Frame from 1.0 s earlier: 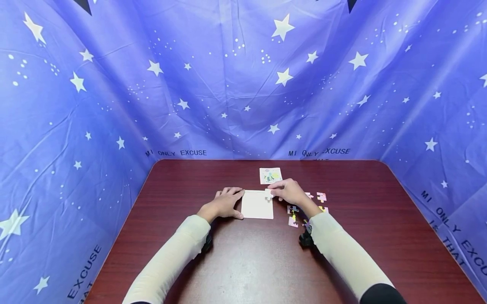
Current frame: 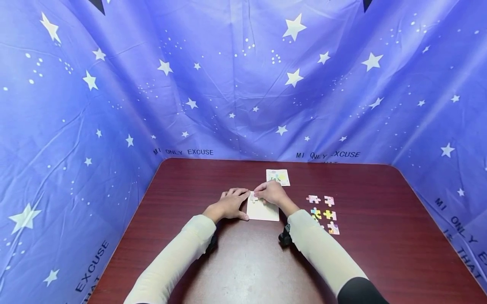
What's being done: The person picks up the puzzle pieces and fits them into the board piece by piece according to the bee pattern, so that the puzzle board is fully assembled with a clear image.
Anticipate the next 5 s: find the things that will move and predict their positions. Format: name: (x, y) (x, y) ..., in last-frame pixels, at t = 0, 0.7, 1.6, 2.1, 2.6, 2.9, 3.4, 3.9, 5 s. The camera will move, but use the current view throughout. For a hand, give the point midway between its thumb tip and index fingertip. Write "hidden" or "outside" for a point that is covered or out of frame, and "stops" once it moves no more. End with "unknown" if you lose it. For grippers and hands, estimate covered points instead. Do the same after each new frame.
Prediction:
pink edge puzzle piece: (314, 199) (314, 199) (314, 199) (314, 199) (314, 199) (314, 199) (314, 199) (313, 198) (295, 194)
right hand: (257, 195) (257, 195) (284, 192) (302, 192) (317, 196) (321, 199) (321, 201) (321, 200) (303, 196)

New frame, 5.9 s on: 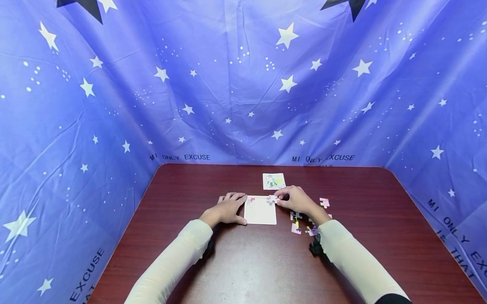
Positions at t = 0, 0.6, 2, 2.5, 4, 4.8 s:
pink edge puzzle piece: (272, 198) (262, 199) stops
right hand: (279, 201) (270, 202) (264, 202) (260, 201) (261, 202) (281, 199)

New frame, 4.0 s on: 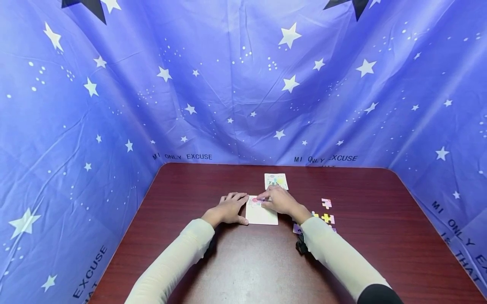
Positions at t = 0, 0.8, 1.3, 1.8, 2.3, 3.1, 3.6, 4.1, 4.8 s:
pink corner puzzle piece: (326, 203) (326, 203) (326, 203) (326, 203) (326, 203) (327, 205) (326, 202) (322, 201) (308, 198)
right hand: (262, 203) (283, 199) (301, 199) (320, 199) (332, 202) (332, 204) (332, 203) (328, 202) (314, 198)

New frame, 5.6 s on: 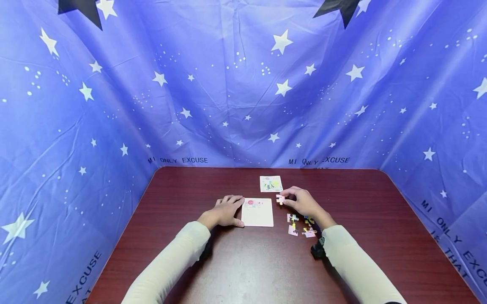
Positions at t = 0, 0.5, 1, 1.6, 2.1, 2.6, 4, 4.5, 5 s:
pink corner puzzle piece: (280, 199) (271, 202) (267, 203) stops
right hand: (285, 199) (276, 202) (270, 205) (268, 205) (267, 205) (271, 204) (296, 218) stops

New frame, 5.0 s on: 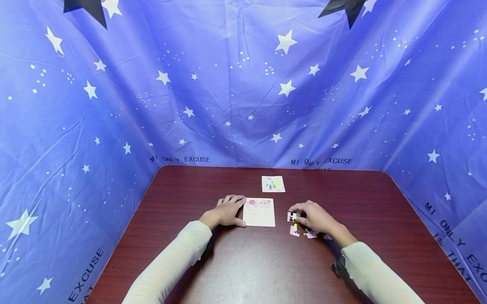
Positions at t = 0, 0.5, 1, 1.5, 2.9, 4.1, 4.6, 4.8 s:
pink puzzle piece with black and white patch: (292, 216) (285, 213) (269, 211) (256, 211) (250, 210) stops
right hand: (297, 217) (288, 213) (273, 209) (260, 208) (252, 212) stops

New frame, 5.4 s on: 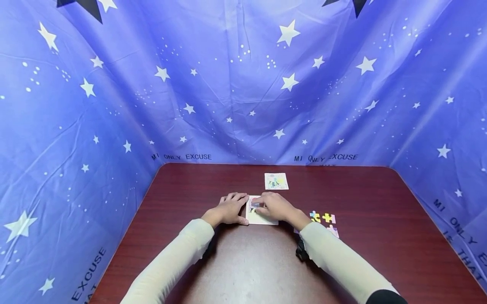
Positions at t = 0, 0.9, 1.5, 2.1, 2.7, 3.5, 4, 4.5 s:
yellow, blue and black puzzle piece: (315, 216) (315, 216) (315, 216) (315, 216) (315, 218) (318, 214) (316, 214) (306, 206)
right hand: (257, 208) (290, 203) (310, 208) (320, 220) (320, 220) (323, 218) (324, 212) (314, 203)

